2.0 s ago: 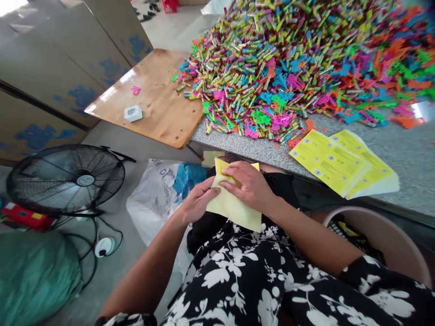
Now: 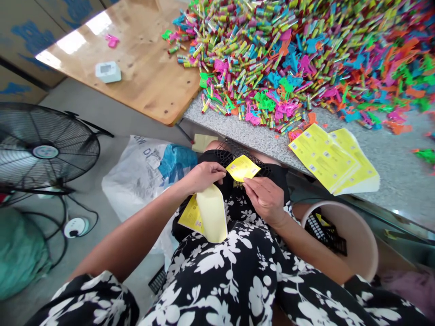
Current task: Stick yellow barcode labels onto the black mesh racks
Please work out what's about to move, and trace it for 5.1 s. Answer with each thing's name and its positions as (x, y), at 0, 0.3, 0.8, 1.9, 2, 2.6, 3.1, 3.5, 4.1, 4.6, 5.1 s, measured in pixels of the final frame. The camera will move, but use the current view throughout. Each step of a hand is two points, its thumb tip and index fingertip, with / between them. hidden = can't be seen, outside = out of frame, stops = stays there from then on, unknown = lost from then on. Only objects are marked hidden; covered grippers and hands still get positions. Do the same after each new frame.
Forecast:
pale yellow label backing sheet: (208, 214) (208, 214) (210, 213) (211, 209) (211, 209) (211, 208) (211, 207) (219, 161) (229, 165) (230, 166) (228, 172)
yellow barcode label: (243, 168) (242, 170) (243, 171) (239, 170) (237, 170) (243, 172) (252, 176) (276, 189) (305, 205) (333, 221) (333, 221)
yellow barcode label: (192, 216) (192, 215) (192, 214) (195, 209) (194, 209) (195, 209) (195, 211) (232, 168) (253, 151) (248, 153) (242, 159)
black mesh rack: (245, 161) (245, 161) (245, 161) (245, 161) (245, 161) (245, 161) (257, 170) (296, 201) (331, 230) stops
left hand: (226, 175)/(228, 175) (226, 175)/(227, 176) (228, 172)/(223, 183) (229, 169)/(222, 177) (229, 169)/(221, 177) (228, 167)/(222, 176) (235, 167)/(224, 178) (210, 155)/(214, 155) (221, 156)/(222, 153) (226, 156)/(225, 155) (220, 156)/(223, 160)
right hand: (246, 188)/(240, 180) (247, 189)/(241, 182) (247, 188)/(241, 183) (237, 184)/(237, 172) (233, 181)/(234, 164) (248, 198)/(242, 182) (260, 205)/(262, 195) unknown

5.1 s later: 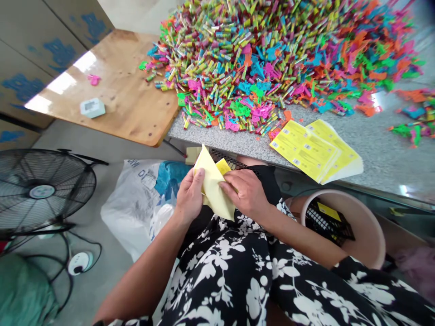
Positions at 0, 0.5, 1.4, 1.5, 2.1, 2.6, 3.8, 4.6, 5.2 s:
pale yellow label backing sheet: (213, 183) (214, 189) (185, 186) (163, 181) (191, 204) (192, 199) (199, 196) (186, 188) (183, 178)
yellow barcode label: (224, 168) (228, 174) (232, 167) (243, 162) (232, 162) (227, 162) (229, 170) stops
black mesh rack: (232, 165) (232, 165) (232, 165) (232, 165) (222, 172) (226, 171) (231, 170) stops
left hand: (202, 170)/(207, 171) (199, 175)/(205, 180) (168, 185)/(164, 180) (150, 188)/(144, 183) (210, 175)/(211, 174) (211, 168)/(214, 167) (214, 170)/(213, 169) (215, 174)/(221, 160) (219, 178)/(219, 155)
right hand: (220, 184)/(221, 182) (229, 176)/(228, 181) (249, 161)/(249, 166) (256, 160)/(255, 163) (240, 175)/(236, 171) (234, 178)/(230, 174) (232, 186)/(235, 185) (232, 190)/(233, 168) (242, 189)/(234, 172)

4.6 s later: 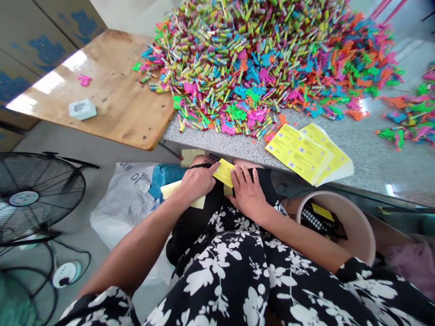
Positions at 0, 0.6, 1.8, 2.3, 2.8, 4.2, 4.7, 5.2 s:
pale yellow label backing sheet: (182, 193) (179, 183) (162, 189) hidden hidden hidden hidden hidden
yellow barcode label: (226, 173) (227, 173) hidden (304, 223) hidden hidden hidden hidden
black mesh rack: (228, 172) (228, 172) hidden (319, 220) hidden hidden hidden hidden
white plastic bag: (146, 254) (146, 254) (146, 254) (146, 254) (126, 250) (162, 210) (168, 203) (94, 258)
black mesh rack: hidden hidden hidden hidden (151, 321) hidden outside outside
left hand: (212, 177)/(218, 163) (216, 181)/(216, 158) (125, 161)/(138, 165) (180, 159)/(176, 158) (164, 249)/(161, 244) unknown
right hand: (229, 194)/(230, 171) (239, 192)/(231, 175) unknown

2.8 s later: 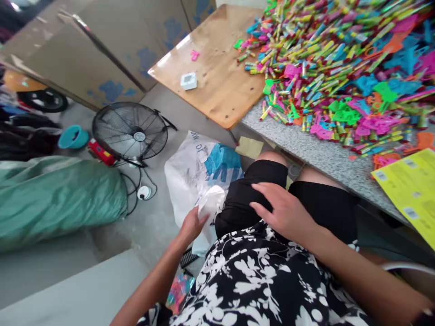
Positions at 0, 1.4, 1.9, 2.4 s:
white plastic bag: (209, 208) (215, 181) (222, 178) (177, 198)
black mesh rack: (188, 258) hidden (182, 262) (140, 310)
right hand: (254, 206)/(250, 187) (235, 128)/(245, 120) (232, 122)/(231, 128) (201, 143)/(196, 142)

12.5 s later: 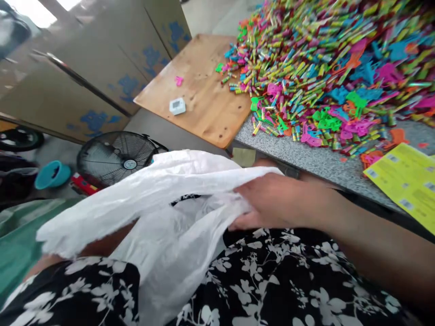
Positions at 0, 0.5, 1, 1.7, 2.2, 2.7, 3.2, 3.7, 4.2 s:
white plastic bag: (170, 208) (157, 318) (218, 248) stops
stack of black mesh racks: hidden (72, 219) (333, 219) (307, 222) (308, 222) (318, 183) (293, 201) (302, 218) (322, 222)
right hand: (230, 223)/(219, 190) (227, 166)/(206, 164) outside/(366, 195) (354, 207)/(320, 206) (328, 223)/(322, 193) (358, 233)/(360, 198) (330, 245)/(331, 210) (341, 264)/(342, 215) (375, 238)/(395, 189)

